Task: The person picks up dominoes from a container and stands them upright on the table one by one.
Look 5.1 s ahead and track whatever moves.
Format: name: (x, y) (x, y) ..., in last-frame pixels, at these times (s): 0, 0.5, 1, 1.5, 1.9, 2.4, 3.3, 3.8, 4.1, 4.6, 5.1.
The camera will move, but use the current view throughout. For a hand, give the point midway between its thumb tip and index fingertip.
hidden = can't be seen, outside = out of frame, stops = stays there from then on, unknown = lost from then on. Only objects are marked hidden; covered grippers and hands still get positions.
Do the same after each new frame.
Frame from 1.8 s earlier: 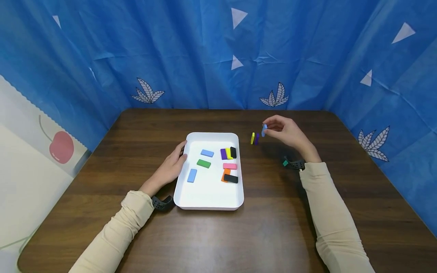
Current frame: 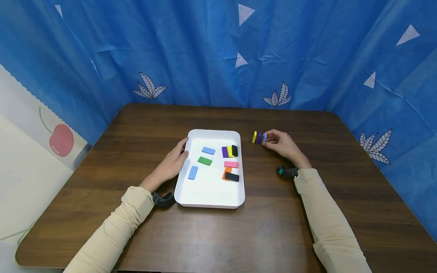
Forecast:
right hand: (264, 140) (264, 141) (265, 141) (264, 137) (262, 127) (251, 129) (231, 162) (229, 176) (229, 179) stops

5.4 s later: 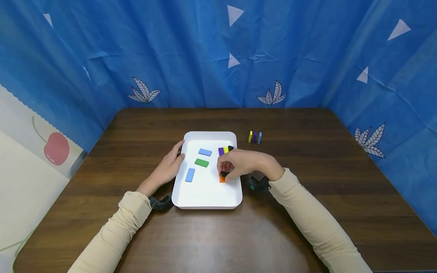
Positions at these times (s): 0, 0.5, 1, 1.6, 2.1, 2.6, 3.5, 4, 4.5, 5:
black domino: (226, 174) (224, 171) (225, 165) (228, 159) (234, 155) (237, 149) (254, 137) (261, 137) (264, 139) (266, 139)
right hand: (223, 179) (222, 176) (225, 170) (226, 165) (232, 159) (237, 152) (255, 139) (261, 137) (265, 139) (267, 139)

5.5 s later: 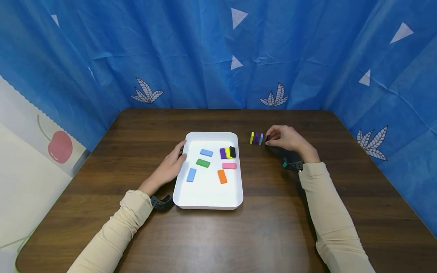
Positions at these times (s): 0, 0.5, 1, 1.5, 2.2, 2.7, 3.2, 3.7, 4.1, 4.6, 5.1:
right hand: (268, 141) (266, 142) (264, 142) (264, 142) (263, 140) (263, 135) (259, 133) (250, 134) (242, 140) (229, 150) (217, 161)

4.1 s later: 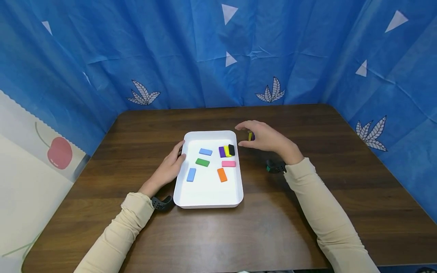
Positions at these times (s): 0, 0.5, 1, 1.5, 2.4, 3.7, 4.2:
light blue domino: (191, 175) (191, 175) (191, 175) (191, 175) (192, 175) (202, 177) (202, 176)
right hand: (238, 137) (226, 148) (214, 159) (203, 172) (197, 181) (202, 180) (201, 178)

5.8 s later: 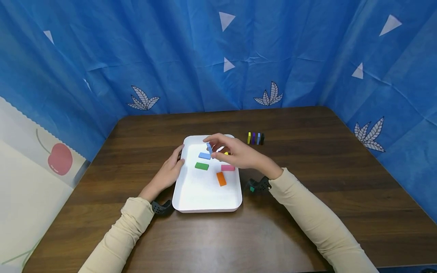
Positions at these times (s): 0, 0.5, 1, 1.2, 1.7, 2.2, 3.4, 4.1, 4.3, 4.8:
light blue domino: (210, 149) (224, 148) (236, 143) (241, 141) (253, 135) (262, 133) (270, 137) (268, 139) stops
right hand: (207, 151) (223, 150) (236, 145) (241, 142) (254, 135) (263, 131) (271, 136) (270, 139) stops

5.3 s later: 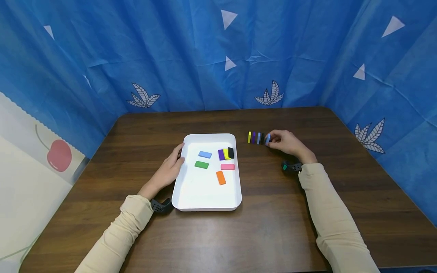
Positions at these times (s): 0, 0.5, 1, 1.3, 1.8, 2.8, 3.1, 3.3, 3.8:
right hand: (268, 142) (267, 142) (268, 142) (267, 140) (266, 134) (247, 133) (240, 137) (236, 140) (227, 149)

